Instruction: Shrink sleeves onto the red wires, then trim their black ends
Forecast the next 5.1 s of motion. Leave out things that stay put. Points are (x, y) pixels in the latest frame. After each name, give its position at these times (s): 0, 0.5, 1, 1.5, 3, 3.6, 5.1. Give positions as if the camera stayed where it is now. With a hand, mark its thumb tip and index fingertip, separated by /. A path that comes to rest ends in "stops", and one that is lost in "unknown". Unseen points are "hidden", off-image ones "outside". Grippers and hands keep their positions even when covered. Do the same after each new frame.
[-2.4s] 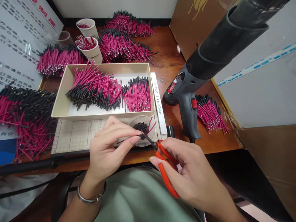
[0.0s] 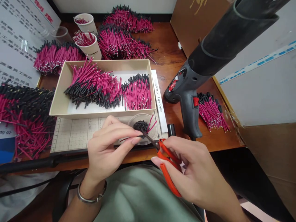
orange-handled scissors: (165, 158) (166, 156) (165, 155) (168, 141) (176, 158) (169, 158) (170, 150)
red wire with black sleeve: (128, 138) (128, 137) (129, 137) (130, 139) (126, 143) (129, 140) (72, 78)
left hand: (139, 134)/(141, 136) (139, 134)/(144, 136) (140, 133)/(145, 137) (139, 136)/(148, 137) (139, 142)/(142, 141) (140, 137)/(144, 139) (75, 74)/(70, 76)
right hand: (153, 154)/(175, 167) (155, 152)/(175, 166) (155, 154)/(176, 168) (140, 141)/(149, 144) (150, 150)/(174, 168) (152, 155)/(179, 165) (154, 146)/(186, 159)

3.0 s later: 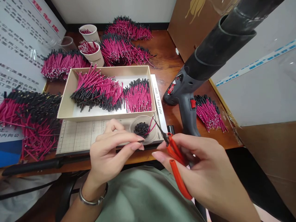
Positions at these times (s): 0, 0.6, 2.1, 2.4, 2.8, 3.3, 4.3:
orange-handled scissors: (175, 155) (169, 156) (170, 149) (170, 147) (169, 145) (168, 151) (181, 157)
red wire with black sleeve: (129, 142) (132, 140) (79, 84) (85, 79) hidden hidden hidden
left hand: (141, 141)/(143, 141) (142, 137)/(145, 139) (82, 80)/(77, 82) (79, 77)/(79, 79) (74, 83)/(85, 87) (147, 128)/(149, 133) (133, 96)/(134, 99)
right hand: (151, 149)/(174, 165) (154, 154)/(178, 163) (154, 146)/(185, 157) (155, 145)/(185, 156) (154, 142)/(182, 153) (157, 145)/(183, 158) (163, 152)/(194, 165)

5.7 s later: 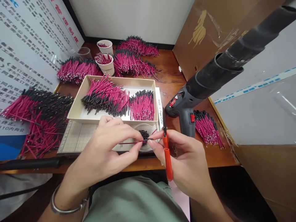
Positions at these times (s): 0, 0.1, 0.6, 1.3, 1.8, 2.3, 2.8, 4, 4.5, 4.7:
orange-handled scissors: (167, 152) (166, 151) (165, 156) (162, 156) (162, 156) (162, 156) (162, 157) (163, 161) stops
left hand: (139, 138)/(140, 144) (140, 138)/(142, 143) (140, 132)/(141, 137) (140, 134)/(142, 139) (142, 136)/(142, 139) (141, 136)/(142, 139) (141, 136)/(143, 140) (139, 136)/(145, 143) (139, 137)/(146, 142) (137, 139)/(145, 143)
right hand: (146, 144)/(148, 149) (145, 144)/(150, 151) (151, 151)/(175, 163) (152, 151)/(169, 164) (152, 150)/(171, 165) (152, 151)/(170, 164) (153, 153)/(174, 167) (152, 157)/(176, 170) stops

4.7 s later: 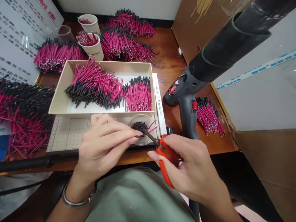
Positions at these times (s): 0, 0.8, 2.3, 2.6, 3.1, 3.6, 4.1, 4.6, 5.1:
orange-handled scissors: (163, 154) (164, 155) (166, 154) (167, 154) (168, 152) (169, 143) (168, 144) (166, 154) (165, 154)
red wire with black sleeve: (127, 139) (130, 138) (132, 137) (132, 137) (133, 136) (137, 140) (131, 133) (134, 134) (133, 134)
left hand: (133, 133)/(142, 137) (135, 132)/(145, 134) (136, 132)/(144, 134) (136, 132)/(145, 134) (137, 132)/(146, 133) (140, 137)/(147, 138) (138, 128)/(141, 131) (140, 128)/(144, 131) (141, 129)/(144, 132)
right hand: (152, 150)/(177, 164) (150, 151)/(175, 164) (152, 151)/(178, 161) (151, 152)/(178, 162) (152, 148)/(176, 159) (152, 139)/(158, 153) (153, 139)/(172, 153) (154, 149)/(178, 164) (153, 149)/(178, 163)

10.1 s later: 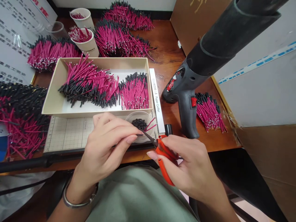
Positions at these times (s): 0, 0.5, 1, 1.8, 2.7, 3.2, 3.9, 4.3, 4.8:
orange-handled scissors: (162, 152) (162, 154) (162, 154) (163, 155) (165, 154) (173, 148) (171, 140) (169, 147) (165, 150)
red wire with black sleeve: (128, 138) (128, 137) (127, 137) (128, 138) (128, 138) (125, 139) (130, 142) (114, 137) (108, 135)
left hand: (134, 134)/(140, 136) (134, 133)/(140, 136) (134, 131)/(140, 134) (135, 133)/(141, 136) (134, 132)/(139, 135) (133, 134)/(137, 136) (140, 137)/(145, 139) (126, 129)/(128, 136) (119, 129)/(121, 134)
right hand: (151, 149)/(177, 164) (149, 152)/(175, 163) (150, 152)/(176, 164) (150, 152)/(176, 164) (152, 151)/(178, 164) (153, 142)/(163, 156) (138, 144)/(146, 146) (155, 142)/(176, 160) (150, 147)/(180, 163)

